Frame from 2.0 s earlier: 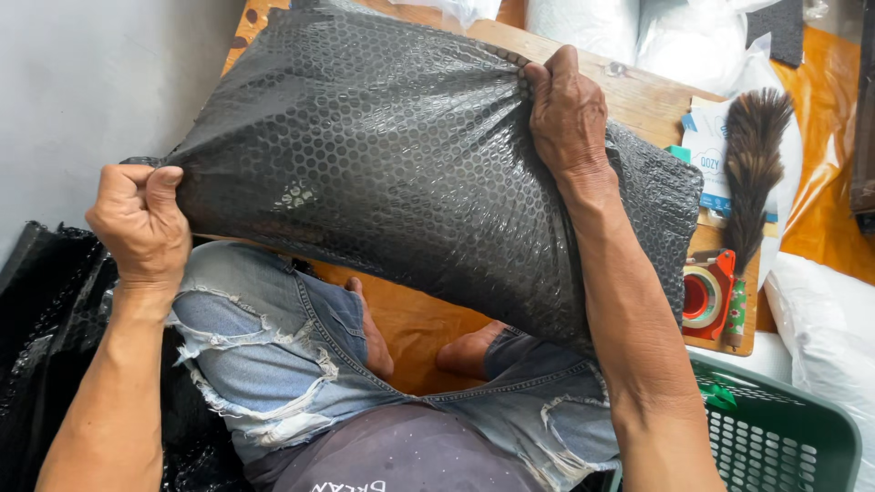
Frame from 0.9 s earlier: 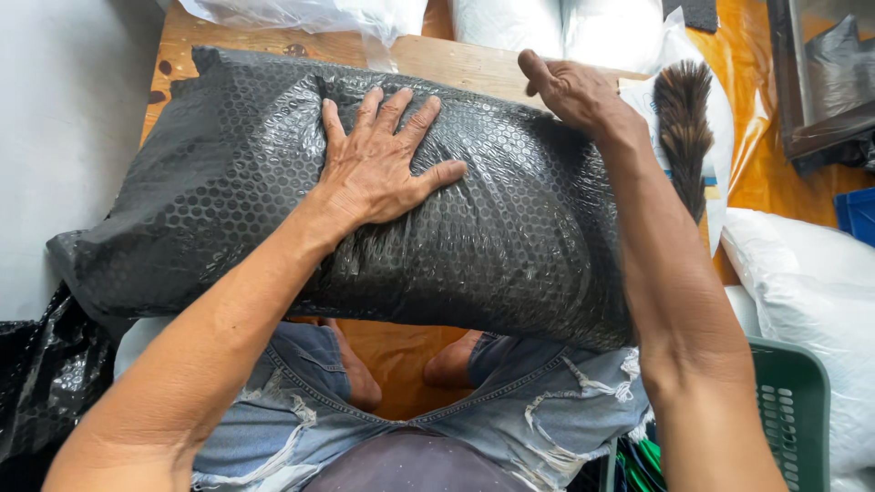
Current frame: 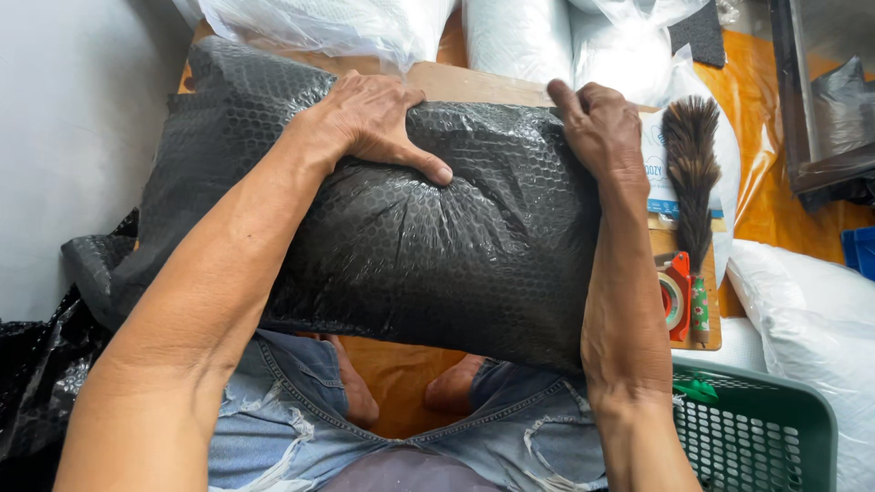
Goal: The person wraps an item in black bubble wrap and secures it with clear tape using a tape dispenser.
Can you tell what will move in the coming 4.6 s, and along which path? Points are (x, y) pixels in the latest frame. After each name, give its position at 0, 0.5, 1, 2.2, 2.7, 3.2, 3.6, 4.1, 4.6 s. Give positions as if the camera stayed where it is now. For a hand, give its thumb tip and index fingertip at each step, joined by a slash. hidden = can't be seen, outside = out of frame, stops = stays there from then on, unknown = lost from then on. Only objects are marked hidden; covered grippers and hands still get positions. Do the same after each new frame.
black bubble-wrapped package: (383, 219) (381, 234) (381, 232) (386, 224) (375, 222) (387, 220) (380, 220) (372, 220) (361, 218)
red tape dispenser with tape roll: (673, 295) (673, 295) (673, 295) (673, 295) (673, 295) (673, 295) (665, 293) (744, 314) (575, 315)
left hand: (450, 180)/(412, 116) (461, 179)/(420, 121) (450, 137)/(406, 141) (249, 97)/(179, 75) (454, 226)/(431, 146) (464, 226)/(435, 146) (465, 222)/(434, 141) (468, 168)/(438, 131) (531, 121)/(559, 156)
right hand: (551, 82)/(571, 122) (464, 223)/(492, 158) (492, 188)/(540, 136) (395, 218)/(432, 151) (439, 217)/(470, 146) (662, 217)/(683, 212) (664, 301)/(668, 295) (736, 280)/(800, 244) (634, 241)/(642, 174)

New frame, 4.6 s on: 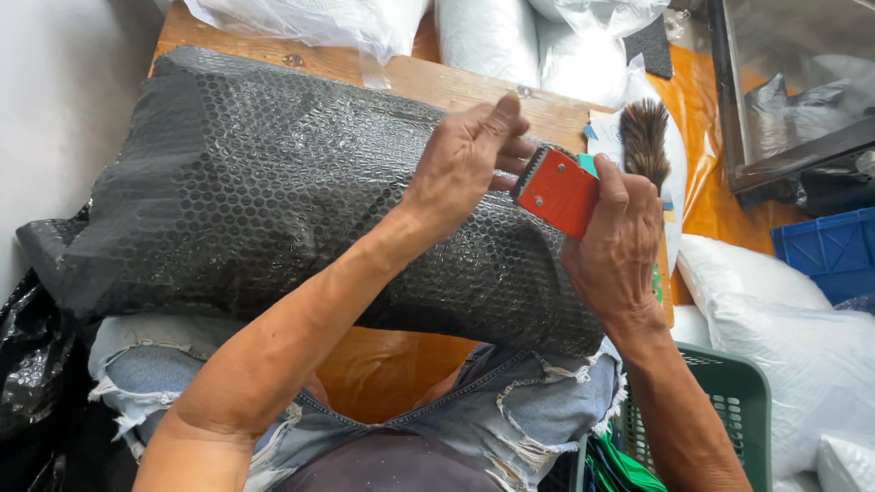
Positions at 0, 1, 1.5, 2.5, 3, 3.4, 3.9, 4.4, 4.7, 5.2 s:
black bubble-wrapped package: (335, 198) (335, 198) (335, 198) (335, 198) (335, 198) (335, 198) (335, 198) (335, 198) (356, 213) (347, 208)
red tape dispenser with tape roll: (563, 194) (616, 333) (635, 341) (740, 174) (668, 267) (620, 284) hidden hidden hidden (602, 244)
strip of clear tape: hidden hidden (547, 259) (696, 154) (592, 204) (519, 197) (549, 280) (522, 286) (561, 187) (550, 127)
left hand: (509, 98)/(532, 135) (556, 264)/(547, 221) (535, 231)/(528, 191) (820, 211)/(779, 163) (604, 180)/(586, 121) (550, 160)/(534, 133) (640, 200)/(582, 244) (465, 59)/(436, 55) (429, 124)/(416, 120) (410, 125)/(385, 114)
right hand: (597, 214)/(604, 150) (629, 323)/(623, 265) (649, 343)/(631, 284) (746, 150)/(751, 157) (664, 276)/(661, 242) (609, 286)/(614, 275) (554, 271)/(562, 225) (539, 270)/(547, 261) (561, 205)/(566, 197) (534, 156)/(540, 149)

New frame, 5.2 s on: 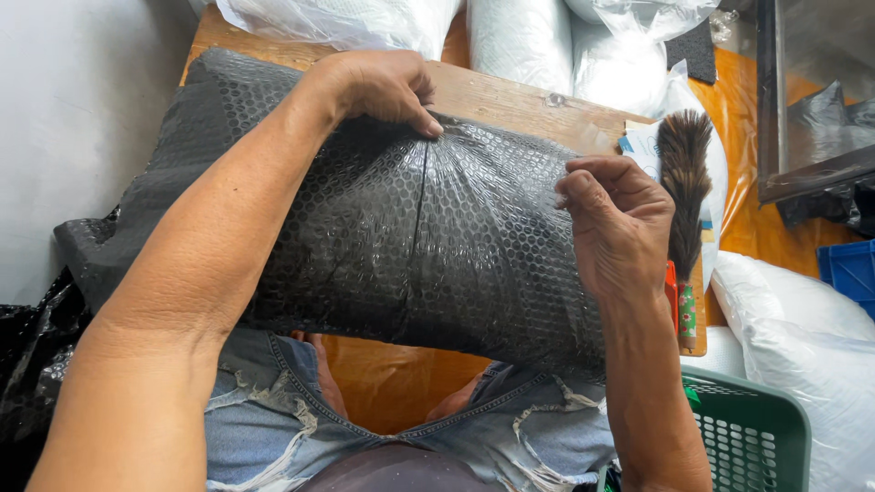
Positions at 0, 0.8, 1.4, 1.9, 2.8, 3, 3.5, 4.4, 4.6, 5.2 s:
strip of clear tape: (588, 148) (463, 93) (439, 121) (432, 131) (426, 140) (426, 143) (425, 145) (435, 136) (437, 135) (424, 136)
left hand: (437, 136)/(412, 124) (436, 139)/(411, 133) (435, 139)/(413, 140) (429, 138)/(412, 140) (418, 125)/(390, 121) (441, 156)/(402, 139) (429, 149)/(402, 142) (426, 145)/(412, 116) (427, 142)/(438, 131) (419, 116)/(417, 130)
right hand: (569, 178)/(575, 170) (461, 104)/(472, 92) (450, 122)/(460, 110) (441, 135)/(456, 109) (432, 148)/(456, 124) (433, 142)/(456, 123) (427, 144)/(451, 122) (396, 118)/(419, 119) (449, 93)/(454, 118) (426, 128)/(439, 121)

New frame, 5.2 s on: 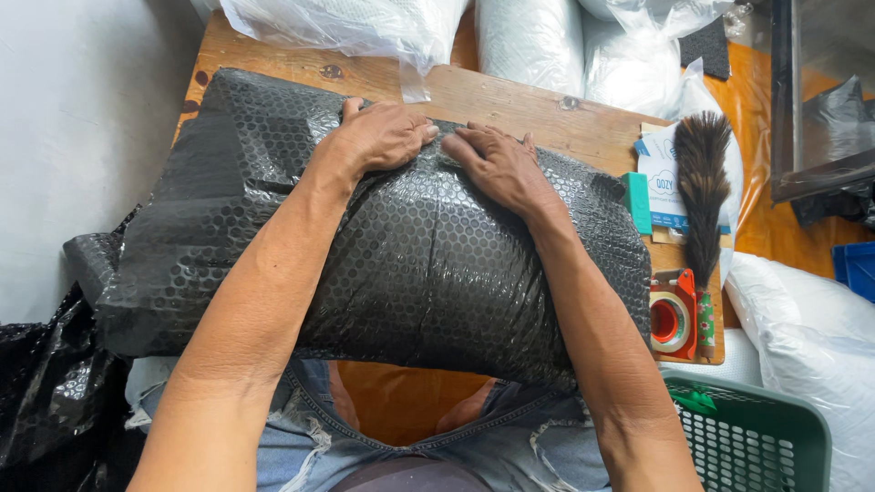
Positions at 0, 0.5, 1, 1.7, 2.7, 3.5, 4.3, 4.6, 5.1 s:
black bubble-wrapped package: (376, 232) (379, 238) (385, 236) (407, 245) (371, 288) (394, 225) (383, 227) (371, 228) (385, 220)
left hand: (432, 126)/(429, 139) (457, 122)/(460, 99) (409, 112)/(382, 114) (247, 174)/(228, 147) (445, 240)/(435, 193) (216, 103)/(199, 159) (224, 105)/(140, 131) (531, 192)/(530, 144) (616, 238)/(602, 205)
right hand: (441, 141)/(452, 131) (447, 153)/(465, 101) (500, 170)/(511, 141) (622, 275)/(630, 277) (423, 315)/(450, 232) (630, 231)/(578, 239) (608, 222)/(575, 243) (650, 241)/(608, 210) (685, 305)/(703, 312)

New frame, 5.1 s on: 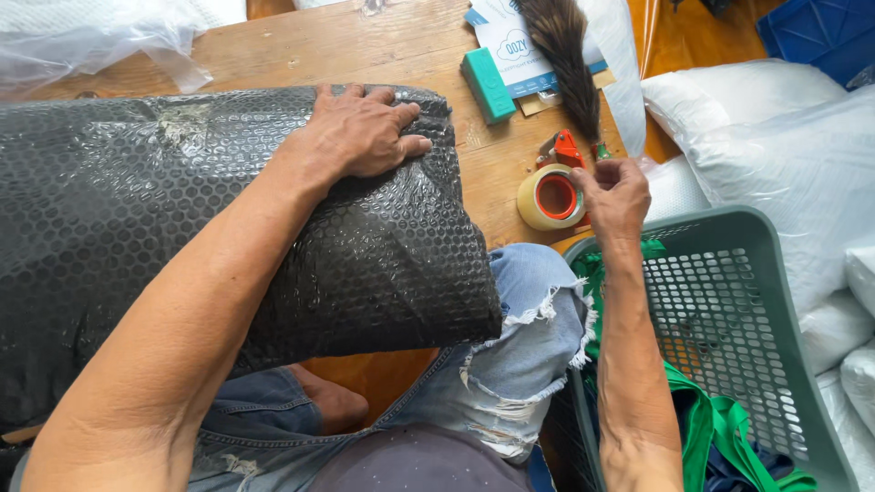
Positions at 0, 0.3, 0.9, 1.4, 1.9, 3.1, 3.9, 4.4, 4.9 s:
black bubble-wrapped package: (219, 232) (215, 239) (212, 237) (202, 247) (172, 259) stops
red tape dispenser with tape roll: (555, 189) (556, 184) (553, 184) (559, 171) (533, 160) (526, 181) (517, 176) (557, 201) (549, 191)
strip of clear tape: hidden hidden hidden hidden hidden hidden (481, 143) (501, 160) (518, 159)
left hand: (434, 143)/(420, 110) (437, 145)/(412, 141) (438, 163)/(415, 159) (472, 98)/(454, 103) (480, 61)/(505, 122) (494, 155)/(495, 135) (476, 136)/(461, 102) (465, 125)/(455, 97) (505, 144)/(517, 99)
right hand: (574, 169)/(596, 167) (539, 161)/(564, 144) (541, 152)/(564, 134) (580, 181)/(596, 160) (551, 182)/(563, 130) (548, 193)/(528, 146) (541, 192)/(512, 145) (587, 220)/(556, 170) (586, 206)/(547, 158)

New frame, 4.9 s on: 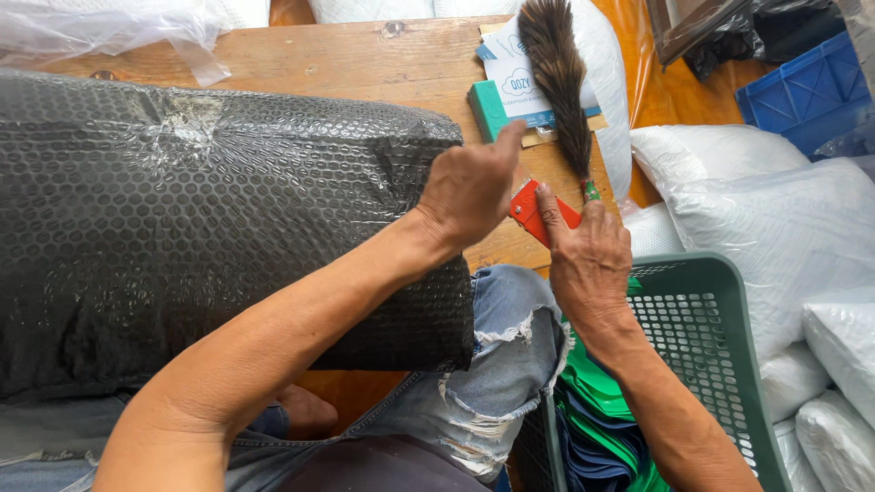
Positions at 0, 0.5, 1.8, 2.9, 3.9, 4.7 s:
black bubble-wrapped package: (185, 232) (185, 232) (185, 232) (198, 220) stops
red tape dispenser with tape roll: (541, 215) (541, 142) (557, 224) stops
strip of clear tape: (517, 180) (541, 141) (529, 160) (475, 153) (446, 159) (435, 152)
left hand: (506, 166)/(521, 126) (573, 168)/(587, 128) (586, 95)/(605, 8) (413, 171)/(397, 154) (428, 169)/(422, 163) (427, 161)/(419, 164)
right hand: (574, 233)/(543, 184) (556, 175)/(583, 140) (514, 186)/(526, 155) (468, 157)/(510, 114) (464, 158)/(473, 137) (436, 175)/(458, 141)

